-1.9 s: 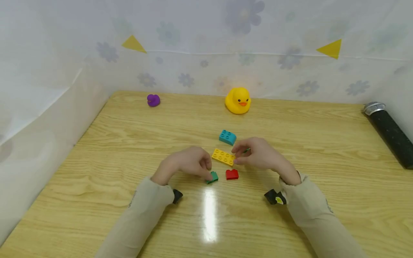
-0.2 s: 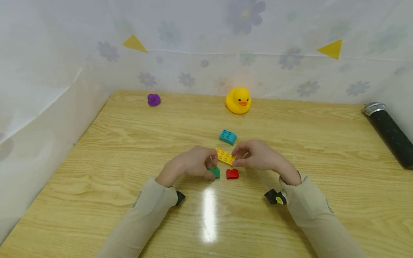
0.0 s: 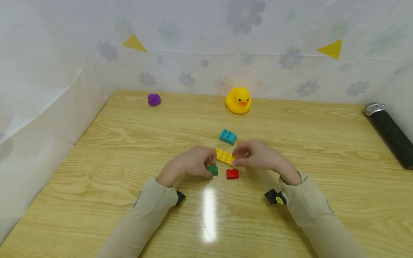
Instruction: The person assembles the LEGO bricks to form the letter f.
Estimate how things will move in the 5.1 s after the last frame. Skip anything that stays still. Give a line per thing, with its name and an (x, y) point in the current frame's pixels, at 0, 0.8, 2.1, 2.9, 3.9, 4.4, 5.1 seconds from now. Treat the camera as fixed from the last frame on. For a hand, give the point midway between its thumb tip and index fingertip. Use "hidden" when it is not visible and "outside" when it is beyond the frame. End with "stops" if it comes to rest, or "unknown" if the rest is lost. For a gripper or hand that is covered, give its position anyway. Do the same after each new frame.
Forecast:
small green LEGO brick: (213, 171) (213, 169) (214, 169) (214, 170) (213, 153) (216, 161) (216, 166)
small red LEGO brick: (232, 173) (232, 173) (232, 174) (234, 174) (232, 146) (232, 147) (225, 155)
left hand: (215, 172) (212, 171) (213, 171) (213, 171) (213, 156) (216, 161) (215, 168)
right hand: (235, 161) (236, 166) (235, 174) (236, 176) (234, 148) (233, 149) (227, 157)

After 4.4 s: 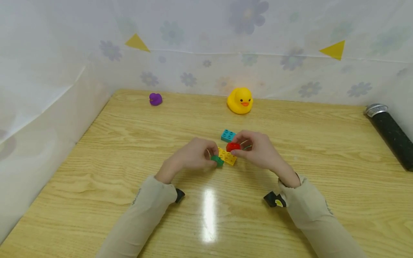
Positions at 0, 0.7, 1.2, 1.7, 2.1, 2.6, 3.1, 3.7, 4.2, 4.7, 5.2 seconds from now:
small green LEGO brick: (217, 161) (218, 166) (218, 167) (218, 168) (219, 171) (219, 171) hidden hidden (220, 173) (220, 174) hidden
small red LEGO brick: (234, 147) (226, 155) (223, 156) (222, 162) (221, 163) (220, 163) (220, 164) stops
left hand: (218, 161) (216, 168) (216, 169) (217, 170) (218, 171) (218, 166) (218, 167) (217, 170) (218, 169) (217, 172) (217, 168)
right hand: (234, 149) (229, 157) (226, 159) (226, 163) (224, 165) (223, 166) (224, 167) (224, 169) (225, 169) (225, 172) (225, 176)

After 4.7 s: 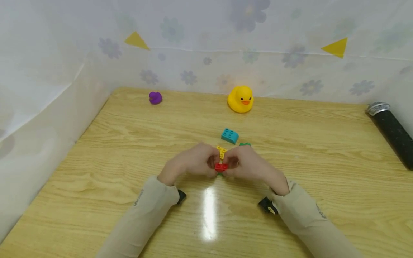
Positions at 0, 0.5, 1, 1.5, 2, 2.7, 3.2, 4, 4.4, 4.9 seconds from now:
long yellow LEGO brick: (222, 153) (222, 153) (222, 153) (226, 155) (226, 156) (227, 156) (228, 158) (227, 143) (221, 152) (221, 156)
right hand: (225, 171) (225, 175) (231, 167) (233, 155) (232, 154) (231, 159) (232, 161) (233, 146) (227, 154) (226, 160)

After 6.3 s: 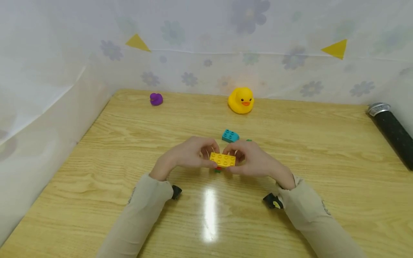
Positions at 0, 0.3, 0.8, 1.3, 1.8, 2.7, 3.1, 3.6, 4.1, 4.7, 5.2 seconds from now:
small green LEGO brick: (249, 140) (249, 140) (249, 140) (249, 140) (249, 140) (245, 151) (243, 150) (241, 154) (240, 153) (241, 144) (238, 142)
right hand: (228, 163) (228, 162) (229, 163) (230, 162) (249, 135) (251, 149) (247, 150) (244, 155) (239, 155) (241, 147) (238, 145)

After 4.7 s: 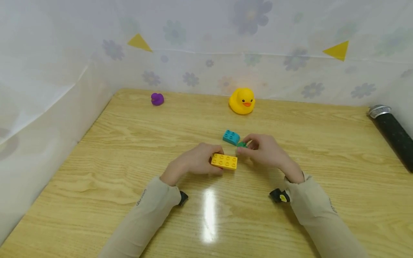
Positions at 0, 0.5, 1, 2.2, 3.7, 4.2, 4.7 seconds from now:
small green LEGO brick: (242, 145) (239, 143) (229, 153) (224, 158) stops
right hand: (241, 148) (239, 146) (229, 157) (225, 161) stops

